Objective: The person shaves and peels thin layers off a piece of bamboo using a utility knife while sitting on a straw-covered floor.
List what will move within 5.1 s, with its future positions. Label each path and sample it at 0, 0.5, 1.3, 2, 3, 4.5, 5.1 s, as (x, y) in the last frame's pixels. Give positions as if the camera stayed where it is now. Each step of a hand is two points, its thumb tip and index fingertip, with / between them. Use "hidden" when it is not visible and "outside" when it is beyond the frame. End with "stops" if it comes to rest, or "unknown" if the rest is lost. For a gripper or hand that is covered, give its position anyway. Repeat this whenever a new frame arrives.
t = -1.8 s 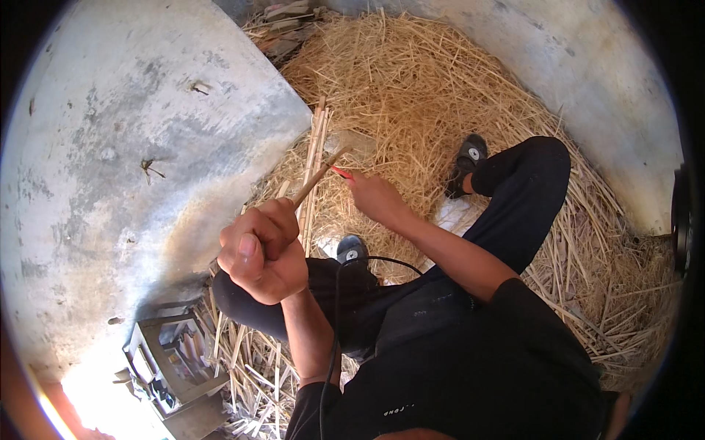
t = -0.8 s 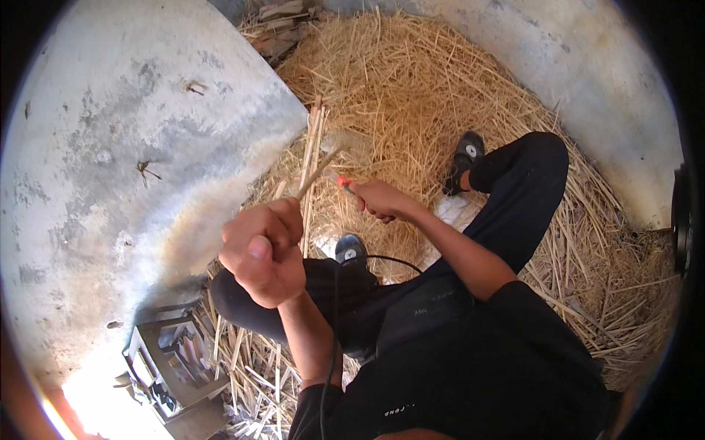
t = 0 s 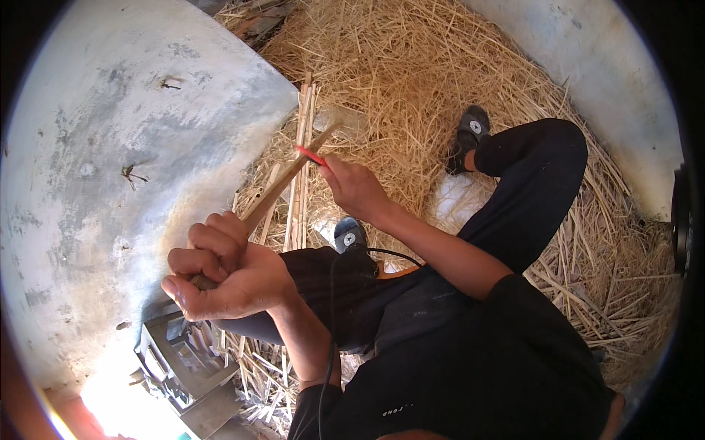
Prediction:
long bamboo strip: (280, 185) (292, 180) (288, 191) (276, 198) (261, 235) (274, 230) (268, 237)
red utility knife: (314, 157) (333, 154) (315, 166) (324, 150) (338, 182) (342, 187) (315, 211)
left hand: (163, 268)/(213, 276) (198, 282)/(239, 281) (213, 286)/(244, 282) (205, 279)/(242, 274) (195, 305)/(239, 260) (198, 299)/(238, 267) (189, 302)/(227, 275)
right hand: (332, 168)/(339, 165) (340, 163)/(348, 164) (331, 169)/(338, 174) (331, 166)/(342, 165) (350, 197)/(358, 195) (355, 203)/(366, 200) (329, 218)/(335, 211)

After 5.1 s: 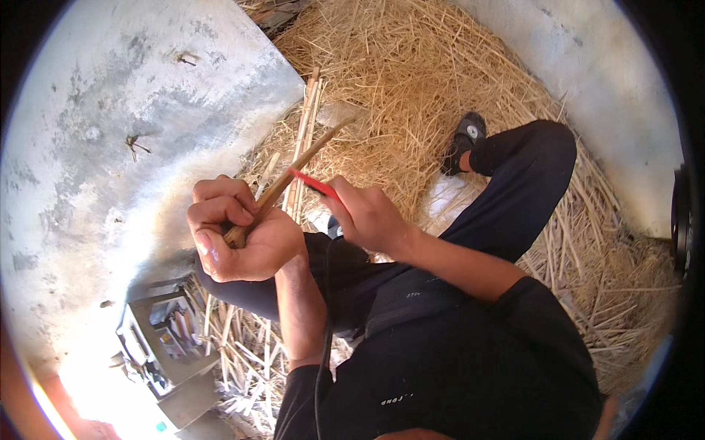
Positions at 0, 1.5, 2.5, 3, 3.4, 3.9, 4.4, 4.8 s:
long bamboo strip: (284, 181) (277, 192) (299, 173) (285, 173) (282, 177) (307, 136) (188, 72) (164, 131)
red utility knife: (318, 186) (315, 144) (349, 152) (330, 137) (349, 132) (300, 86) (329, 144) (322, 137)
left hand: (196, 236)/(237, 218) (188, 231)/(234, 213) (202, 220)/(253, 206) (195, 224)/(246, 207) (190, 254)/(234, 235) (383, 354)/(374, 300) unknown
right hand: (332, 193)/(337, 189) (322, 162)/(337, 160) (351, 162)/(362, 159) (341, 149)/(350, 151) (344, 147)/(348, 161) (295, 119)/(298, 133) (337, 153)/(327, 138) (344, 138)/(334, 129)

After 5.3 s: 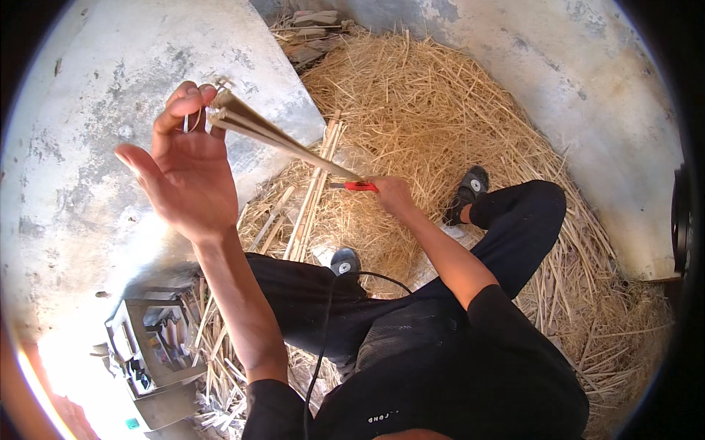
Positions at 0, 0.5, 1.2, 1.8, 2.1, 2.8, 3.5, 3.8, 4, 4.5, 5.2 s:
long bamboo strip: (289, 144) (285, 162) (306, 201) (315, 220) (314, 227) (314, 238) (307, 232) (312, 234) (310, 232) (312, 238) (305, 232)
red utility knife: (359, 186) (361, 181) (383, 197) (359, 220) (349, 243) (344, 244) (331, 240) (348, 237) (348, 237) (347, 232) (339, 231)
left hand: (115, 155)/(178, 94) (204, 130)/(206, 108) (156, 228)/(213, 241) (213, 248)/(242, 240) (207, 253)/(243, 260) (221, 284)/(259, 270) (205, 258)/(248, 262) (215, 255)/(256, 251) (217, 254)/(260, 249) (221, 256)/(263, 254) (215, 225)/(262, 236)
right hand: (376, 187)/(366, 181) (377, 185)/(373, 177) (383, 211)/(385, 216) (368, 231)/(375, 242) (351, 251)/(360, 254) (347, 262)/(359, 261) (342, 258)/(347, 244) (357, 255)/(358, 244) (355, 259)/(358, 250) (353, 249)/(362, 246) (349, 243)/(361, 237)

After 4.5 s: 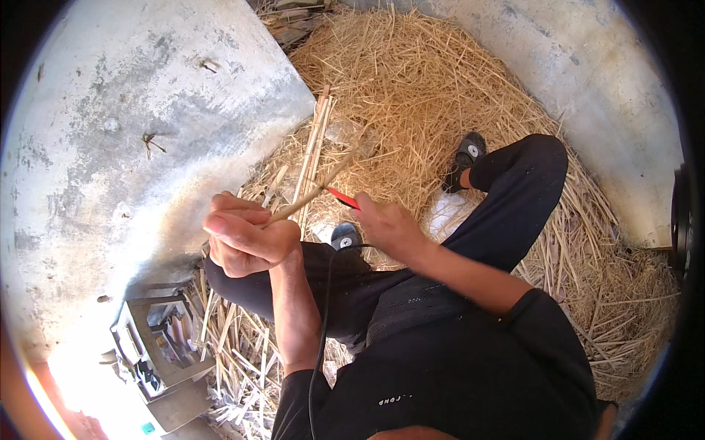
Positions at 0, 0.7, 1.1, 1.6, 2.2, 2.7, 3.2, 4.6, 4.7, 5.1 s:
long bamboo strip: (308, 197) (300, 191) (310, 184) (313, 185) (311, 184) (315, 178) (321, 178) (312, 174) (321, 175) (328, 176)
red utility knife: (345, 199) (337, 195) (345, 182) (349, 195) (350, 181) (378, 189) (359, 185) (361, 175) (354, 181) (366, 170)
left hand: (208, 224)/(256, 221) (199, 190)/(253, 201) (218, 183)/(270, 193) (216, 197)/(266, 201) (236, 179)/(276, 191) (236, 191)/(278, 200) (244, 180)/(289, 191) (213, 194)/(263, 201) (229, 191)/(276, 199) (236, 186)/(281, 196)
right hand: (353, 216)/(362, 212) (349, 207)/(361, 201) (352, 203)/(366, 196) (359, 205)/(369, 202) (360, 198)/(374, 191) (375, 194)/(376, 192) (372, 184)/(364, 205) (370, 191)/(373, 185) (360, 195)/(370, 190) (357, 192)/(371, 188)

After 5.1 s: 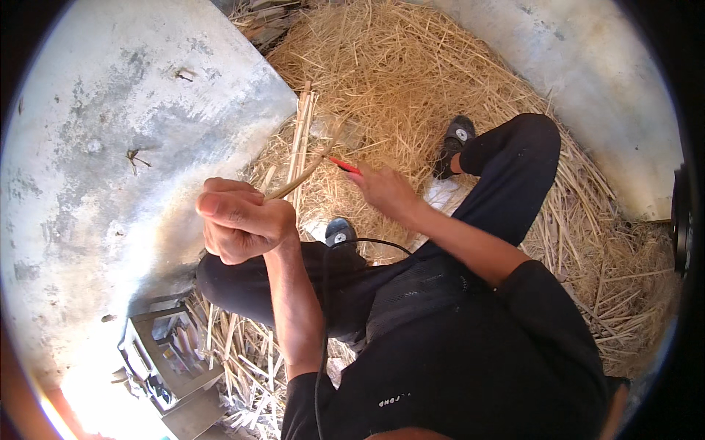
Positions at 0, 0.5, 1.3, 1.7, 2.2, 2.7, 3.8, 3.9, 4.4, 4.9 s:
long bamboo strip: (297, 180) (286, 183) (294, 168) (280, 178) (298, 173) (302, 172) (306, 157) (299, 172) (304, 174) (302, 164)
red utility knife: (346, 166) (324, 155) (341, 184) (323, 187) (340, 185) (353, 183) (346, 157) (351, 157) (349, 175) (335, 167)
left hand: (204, 203)/(254, 206) (196, 213)/(243, 210) (212, 206)/(258, 212) (188, 209)/(239, 215) (198, 209)/(249, 209) (213, 191)/(265, 199) (219, 149)/(258, 175) (209, 149)/(250, 173) (202, 161)/(255, 174) (202, 150)/(250, 168)
right hand: (339, 190)/(353, 184) (342, 166)/(338, 183) (354, 169)/(363, 208) (336, 195)/(348, 204) (348, 196)/(361, 200) (366, 172)/(375, 214) (356, 171)/(373, 184) (356, 164)/(369, 186) (356, 168)/(369, 201) (346, 174)/(347, 169)

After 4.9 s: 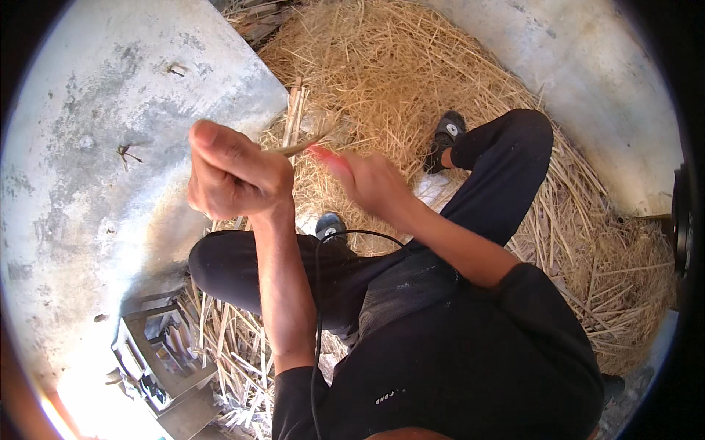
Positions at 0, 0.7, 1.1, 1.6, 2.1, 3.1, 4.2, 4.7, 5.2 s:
long bamboo strip: (295, 148) (311, 134) (302, 112) (301, 114) (278, 118) (280, 109) (252, 114) (256, 126) (288, 124)
red utility knife: (327, 157) (349, 140) (334, 134) (338, 135) (303, 119) (322, 126) (319, 143) (311, 109) (305, 174)
left hand: (197, 132)/(243, 154) (238, 106)/(264, 137) (225, 68)/(253, 103) (228, 71)/(252, 105) (201, 68)/(229, 102) (190, 54)/(225, 97) (151, 80)/(189, 108) (155, 126)/(198, 161) (155, 168)/(216, 173)
right hand: (338, 164)/(339, 159) (349, 137)/(358, 151) (333, 141)/(344, 143) (345, 123)/(356, 150) (306, 129)/(319, 129) (320, 128)/(334, 139) (315, 138)/(320, 156) (315, 121)/(311, 123) (313, 180)/(314, 181)

